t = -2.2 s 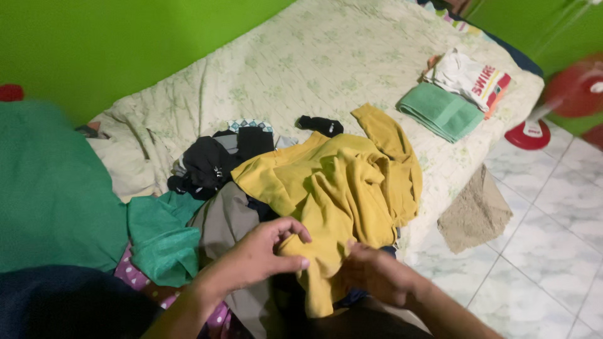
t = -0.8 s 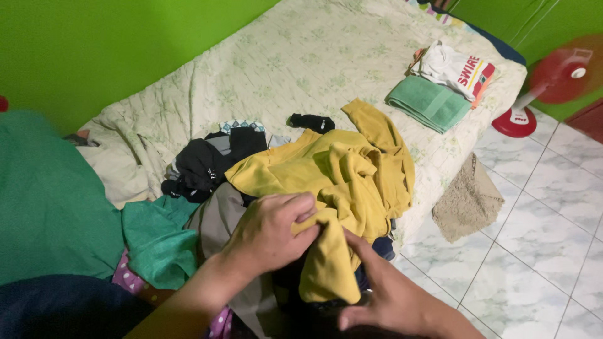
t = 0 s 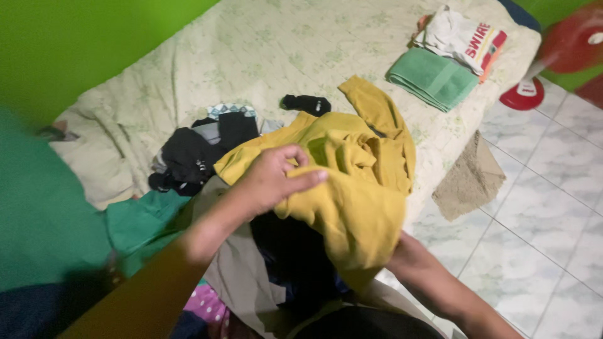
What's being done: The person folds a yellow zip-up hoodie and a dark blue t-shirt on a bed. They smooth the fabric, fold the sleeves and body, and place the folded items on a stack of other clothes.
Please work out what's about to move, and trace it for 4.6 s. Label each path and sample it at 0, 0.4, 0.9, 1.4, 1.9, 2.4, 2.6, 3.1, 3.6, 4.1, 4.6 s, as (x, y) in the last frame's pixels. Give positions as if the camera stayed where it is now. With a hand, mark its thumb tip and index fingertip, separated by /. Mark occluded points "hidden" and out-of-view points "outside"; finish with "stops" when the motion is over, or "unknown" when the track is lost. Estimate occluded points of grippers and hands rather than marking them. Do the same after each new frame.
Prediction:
yellow hoodie: (339, 179) (332, 163) (324, 160) (319, 159) (331, 160) (327, 156) (332, 156) (327, 171) (324, 167) (314, 155) (344, 105)
left hand: (324, 175)/(308, 175) (323, 172)/(328, 152) (300, 215)/(298, 178) (261, 203)/(269, 181) (254, 162)/(262, 154) (257, 186)/(266, 169) (239, 162)/(251, 148) (185, 156)/(190, 155) (255, 180)/(269, 171) (231, 164)/(224, 156) (184, 105)/(195, 90)
right hand: (383, 249)/(356, 227) (388, 193)/(378, 181) (366, 213)/(392, 205) (339, 226)/(332, 191) (334, 230)/(336, 194) (354, 225)/(331, 194) (367, 225)/(337, 195) (425, 248)/(383, 225) (356, 260)/(359, 223) (360, 219)/(357, 198) (445, 108)/(427, 90)

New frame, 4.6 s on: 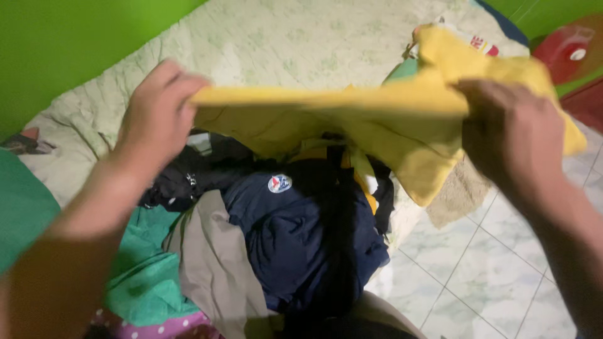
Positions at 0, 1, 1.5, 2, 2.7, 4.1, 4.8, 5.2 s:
yellow hoodie: (367, 113) (303, 197) (307, 186) (309, 174) (308, 173) (295, 199) (298, 188) (299, 189)
left hand: (186, 110)/(198, 93) (175, 219)/(180, 213) (190, 210)/(192, 209) (204, 161)/(193, 154) (208, 194)/(205, 197) (203, 227)/(196, 206) (187, 201)/(180, 196) (197, 184)/(187, 178)
right hand: (471, 118)/(453, 98) (372, 272)/(356, 234) (383, 216)/(374, 205) (385, 167)/(391, 139) (391, 197)/(392, 201) (385, 228)/(398, 191) (391, 167)/(396, 164) (381, 157)/(390, 137)

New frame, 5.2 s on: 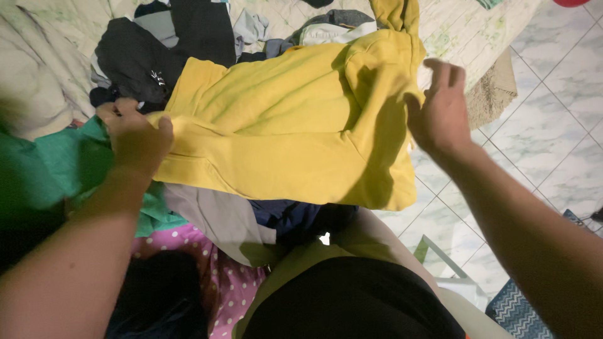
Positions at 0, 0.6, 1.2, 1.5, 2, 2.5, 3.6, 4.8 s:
yellow hoodie: (297, 127) (309, 133) (302, 125) (309, 123) (309, 116) (300, 122) (336, 122) (298, 156)
left hand: (165, 115)/(151, 106) (259, 128)/(252, 114) (383, 94)/(361, 81) (394, 102)/(367, 78) (407, 114)/(374, 80) (355, 99)/(347, 84) (369, 10)/(377, 13) (96, 70)/(106, 45)
right hand: (408, 96)/(427, 67) (410, 84)/(407, 84) (392, 76)/(392, 45) (400, 68)/(401, 45) (396, 75)/(393, 100) (378, 74)/(378, 83) (368, 94)/(370, 90) (368, 160)/(354, 135)

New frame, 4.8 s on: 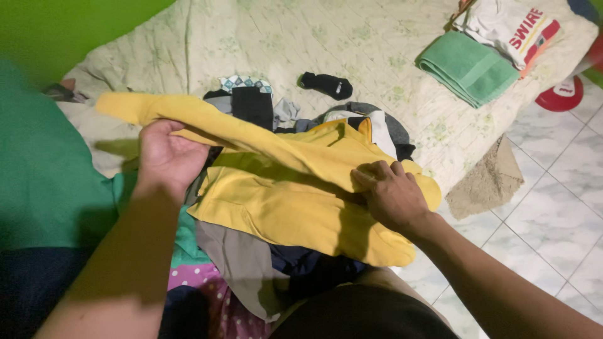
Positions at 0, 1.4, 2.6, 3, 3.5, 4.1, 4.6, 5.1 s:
yellow hoodie: (306, 184) (307, 188) (323, 182) (324, 179) (335, 161) (319, 172) stops
left hand: (181, 114)/(190, 100) (252, 173)/(270, 148) (304, 121)/(304, 109) (298, 157)/(298, 160) (308, 111)/(312, 127) (297, 144)/(296, 146) (284, 136)/(289, 127) (289, 136)/(285, 125)
right hand: (363, 193)/(353, 174) (293, 195)/(286, 158) (288, 182)/(305, 155) (330, 163)/(314, 168) (365, 152)/(351, 154) (357, 155)/(371, 153) (352, 148)/(377, 128) (360, 147)/(377, 132)

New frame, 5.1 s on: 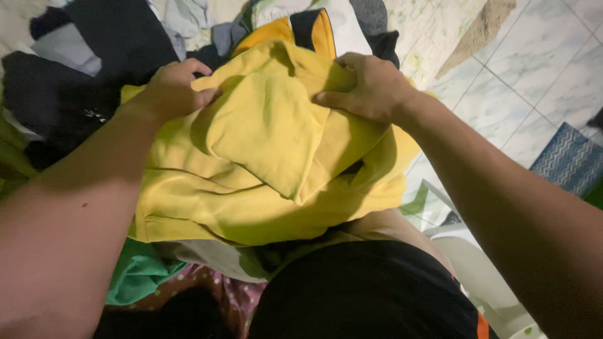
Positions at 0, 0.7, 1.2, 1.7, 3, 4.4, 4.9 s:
yellow hoodie: (269, 146) (259, 185) (261, 218) (264, 197) (263, 171) (238, 225) (278, 233)
left hand: (215, 94)/(204, 74) (102, 153)/(97, 163) (126, 238)/(124, 235) (157, 235)/(160, 203) (137, 186)/(137, 186) (55, 285)/(46, 262) (72, 315)/(68, 283)
right hand: (320, 104)/(340, 63) (365, 113)/(369, 101) (347, 222)/(350, 198) (340, 209)/(350, 190) (323, 231)/(333, 172) (405, 168)/(425, 161) (418, 185)/(370, 196)

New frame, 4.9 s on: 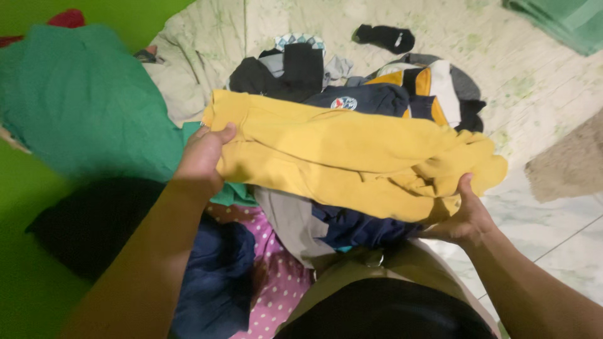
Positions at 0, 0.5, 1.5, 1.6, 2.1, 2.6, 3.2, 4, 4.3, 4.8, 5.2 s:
yellow hoodie: (349, 155) (353, 150) (366, 142) (365, 138) (356, 136) (358, 136) (355, 148) (356, 147) (371, 149) (370, 142) (361, 146)
left hand: (232, 124)/(234, 116) (233, 131)/(239, 119) (210, 184)/(216, 158) (217, 192)/(219, 170) (236, 193)/(230, 182) (237, 175)/(231, 161) (238, 178)/(234, 165) (256, 154)/(251, 139) (289, 148)/(300, 147) (300, 162)/(318, 167) (307, 168)/(304, 161)
right hand: (474, 170)/(429, 187) (472, 156)/(427, 155) (485, 95)/(491, 93) (477, 88)/(510, 99) (402, 99)/(416, 58) (391, 126)/(395, 87) (425, 127)/(412, 112) (301, 184)/(296, 152) (319, 183)/(316, 170) (316, 182)/(314, 166) (378, 156)/(377, 150)

